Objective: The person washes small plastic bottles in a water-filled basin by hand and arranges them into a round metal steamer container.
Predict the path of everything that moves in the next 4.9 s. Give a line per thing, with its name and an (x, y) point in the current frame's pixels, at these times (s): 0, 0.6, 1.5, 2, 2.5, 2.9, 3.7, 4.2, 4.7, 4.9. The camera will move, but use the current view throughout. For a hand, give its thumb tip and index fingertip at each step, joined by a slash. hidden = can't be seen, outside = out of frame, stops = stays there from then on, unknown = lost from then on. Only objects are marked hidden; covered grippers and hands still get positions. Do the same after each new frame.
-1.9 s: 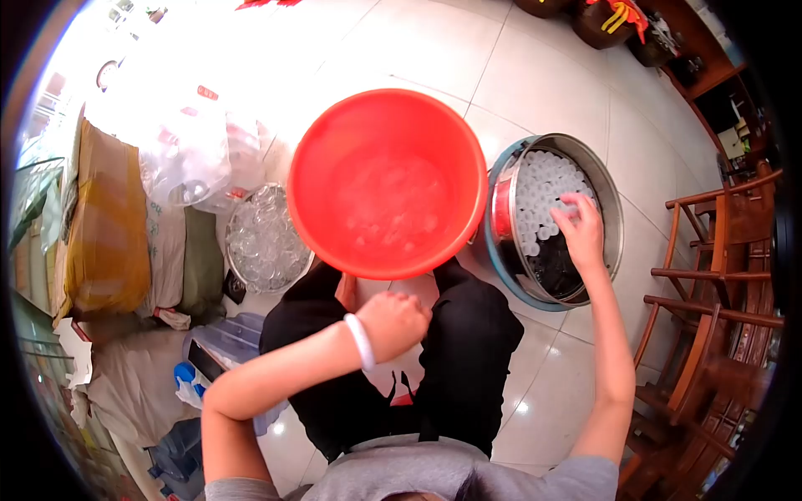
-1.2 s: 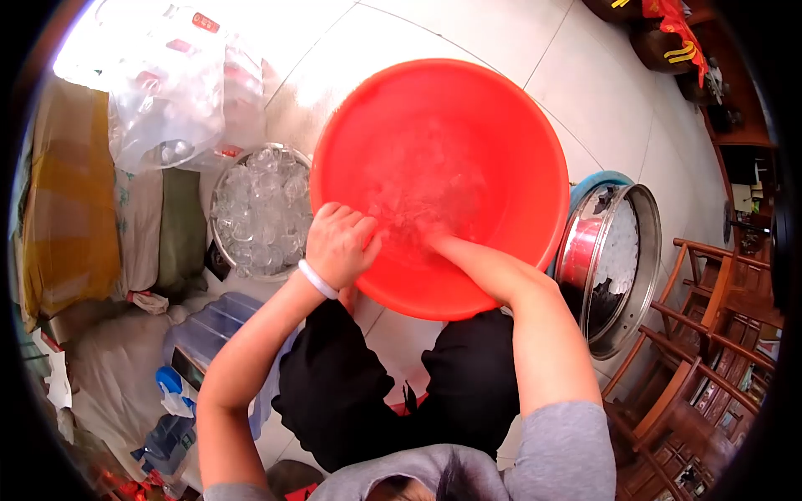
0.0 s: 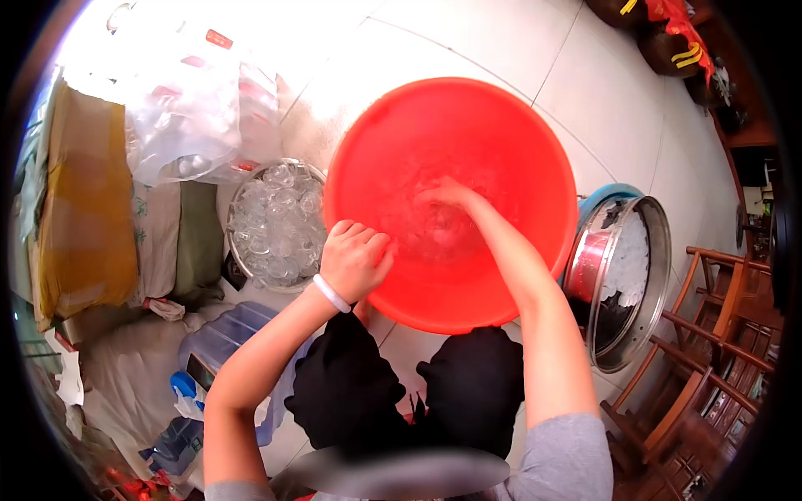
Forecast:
small clear stemmed glass: hidden (511, 195) (611, 268) (643, 319) (640, 316) (646, 313) (646, 308) (648, 304) (641, 307) (640, 307)
small clear stemmed glass: hidden (461, 198) (496, 237) (519, 288) (506, 286) (500, 285) (504, 279) (502, 277) (500, 279) (492, 275)
left hand: (385, 252)/(384, 241) (462, 204)/(462, 172) (500, 242)/(501, 213) (525, 301)/(524, 272) (512, 301)/(510, 266) (505, 301)/(506, 266) (508, 297)/(505, 255) (508, 294)/(502, 255) (507, 295)/(501, 257) (499, 294)/(492, 256)
right hand: (418, 201)/(424, 183) (506, 203)/(487, 188) (602, 278)/(612, 250) (634, 327)/(651, 312) (632, 329)/(651, 313) (637, 323)/(654, 309) (636, 321)/(655, 307) (642, 313)/(653, 309) stops

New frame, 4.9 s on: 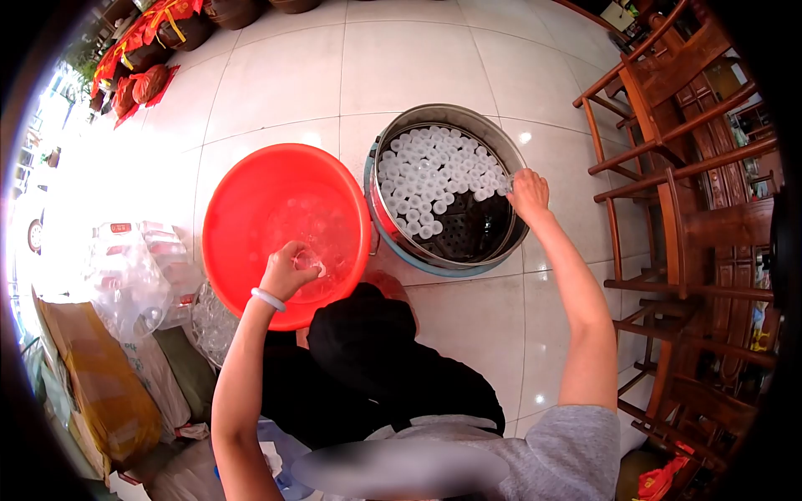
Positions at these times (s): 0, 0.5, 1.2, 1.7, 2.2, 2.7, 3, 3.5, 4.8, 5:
small clear stemmed glass: (506, 187) (508, 190) (267, 243) (244, 279) (239, 277) (238, 278) (238, 278) (237, 280) stops
small clear stemmed glass: (309, 263) (308, 264) (249, 247) (234, 269) (228, 272) (225, 270) (222, 269) (220, 270) stops
left hand: (319, 271)/(305, 252) (317, 270)/(304, 256) (233, 232)/(240, 228) (219, 257)/(230, 258) (214, 259)/(227, 260) (208, 260)/(224, 257) (206, 260)/(223, 257) (204, 259)/(221, 256) (203, 261)/(219, 256) (199, 264)/(216, 258)
right hand: (512, 195)/(517, 182) (515, 195)/(520, 179) (262, 249)/(261, 220) (298, 236)/(298, 223) (310, 249)/(312, 239) (283, 265)/(290, 270) (260, 248)/(264, 261) (292, 249)/(288, 230) (297, 231)/(298, 215) (255, 224)/(258, 229)

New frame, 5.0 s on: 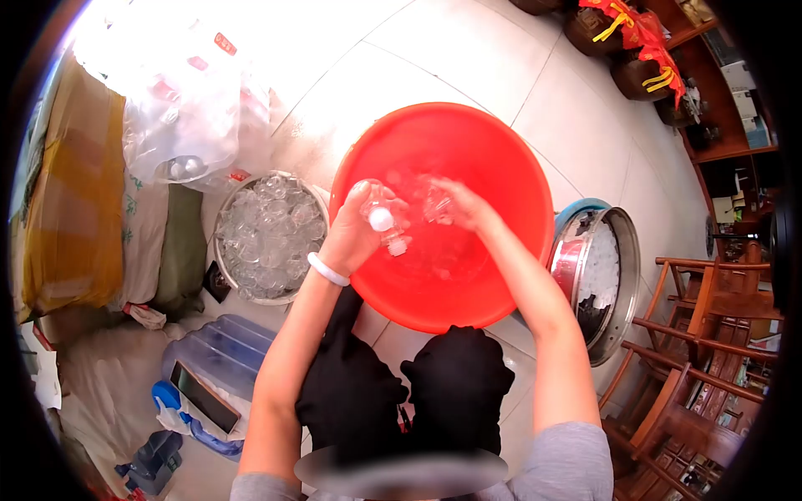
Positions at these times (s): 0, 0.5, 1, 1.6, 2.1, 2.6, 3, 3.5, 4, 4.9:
small clear flared bottle: (439, 210) (465, 214) (493, 212) (617, 314) (601, 314) stops
small clear flared bottle: (435, 190) (463, 190) (502, 175) (636, 295) (614, 312) (613, 314) (614, 313) (617, 311) (619, 313) hidden
left hand: (365, 182)/(391, 193) (374, 186)/(394, 197) (371, 185)/(393, 196) (385, 189)/(402, 200) (386, 188)/(402, 201) (383, 187)/(401, 199) stops
right hand: (432, 182)/(419, 185) (450, 204)/(447, 186) (492, 190)/(478, 164) (627, 293)/(627, 277) (605, 313)/(613, 312) (613, 320)/(614, 319) (616, 320)/(613, 322) (617, 316)/(619, 321) (463, 232)/(461, 224) (429, 247)/(429, 247)

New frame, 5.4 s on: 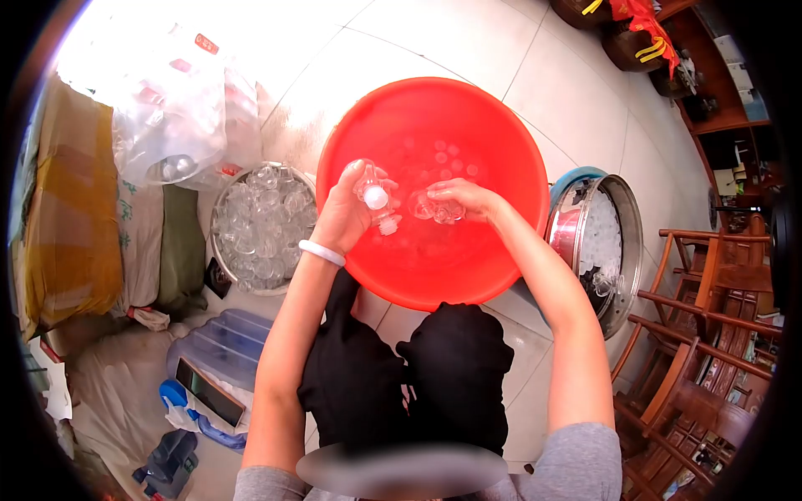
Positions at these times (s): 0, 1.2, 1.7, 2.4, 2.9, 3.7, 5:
small clear stemmed glass: (386, 218) (384, 217) (384, 219) (383, 217) (381, 218) (384, 229) (364, 228)
small clear stemmed glass: (372, 192) (372, 190) (373, 191) (371, 190) (370, 190) (372, 199) (344, 183)
small clear flared bottle: hidden hidden (448, 171) (463, 155) (457, 152) (449, 148) (460, 165)
small clear flared bottle: hidden hidden hidden hidden hidden (439, 174) (392, 193)
left hand: (359, 162)/(381, 174) (360, 162)/(381, 174) (358, 163)/(381, 175) (357, 162)/(378, 173) (356, 161)/(378, 172) (362, 162)/(392, 176) (335, 158)/(370, 176)
right hand: (430, 198)/(421, 197) (447, 192)/(447, 180) (449, 177)/(444, 159) (463, 168)/(448, 139) (427, 200)/(421, 185) (440, 149)/(443, 130) (452, 169)/(448, 155)

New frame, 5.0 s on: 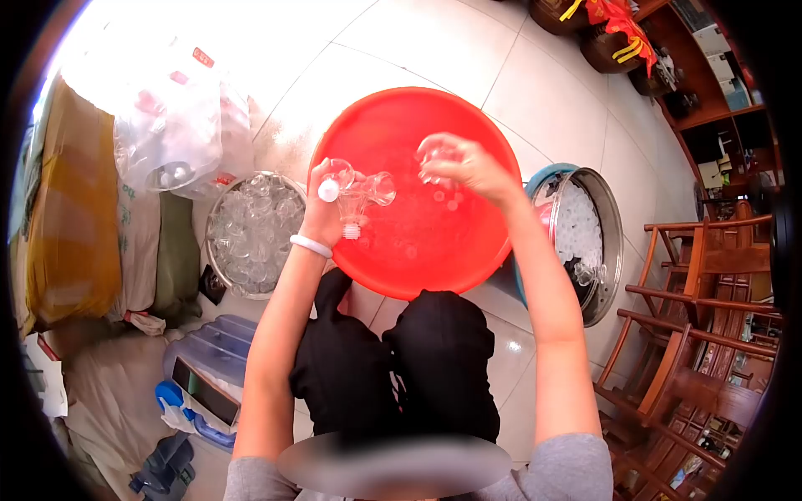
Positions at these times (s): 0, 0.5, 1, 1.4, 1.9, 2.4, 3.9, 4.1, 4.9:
small clear flared bottle: (435, 160) (470, 164) (566, 227) (606, 260) (591, 284) hidden (594, 284) stops
small clear flared bottle: (376, 189) (376, 190) (381, 192) (369, 191) (373, 192) (372, 193) (592, 297) stops
right hand: (428, 165)/(424, 154) (481, 160)/(458, 147) (415, 215)/(417, 196) (594, 269)/(606, 249) (584, 293)/(598, 278) (583, 264)/(594, 254) (587, 307)/(595, 289) (583, 306)/(592, 289) (433, 242)/(444, 203)

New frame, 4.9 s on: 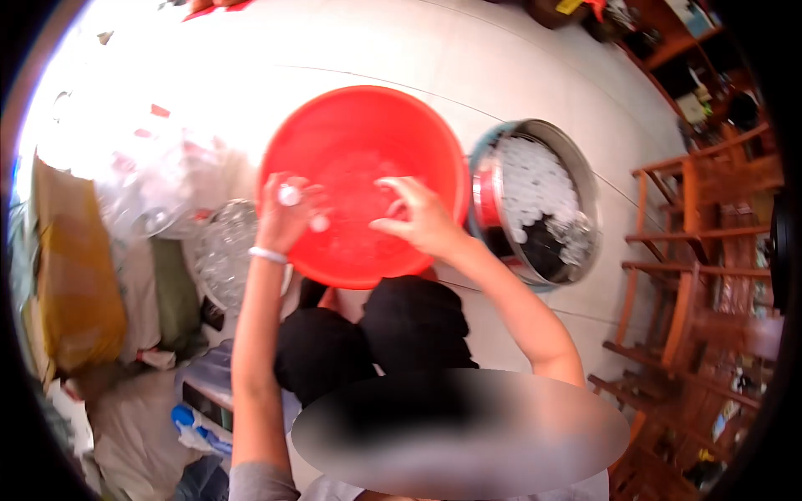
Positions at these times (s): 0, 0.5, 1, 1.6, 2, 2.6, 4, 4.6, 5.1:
small clear stemmed glass: (316, 215) (330, 188) (373, 197) (575, 258) (569, 260) stops
small clear stemmed glass: (289, 192) (295, 197) (317, 203) (324, 205) (324, 205) (323, 204) (324, 203) (324, 204) hidden
left hand: (273, 176)/(302, 181) (276, 178)/(302, 181) (308, 187)/(317, 183) (318, 191)/(321, 186) stops
right hand: (377, 226)/(380, 187) (328, 207)/(328, 175) (376, 210)/(375, 182) (574, 264)/(582, 248) (566, 271)/(575, 254) (562, 272)/(575, 251) (559, 246)/(570, 229) (563, 236)/(575, 225) (565, 231)/(579, 224)

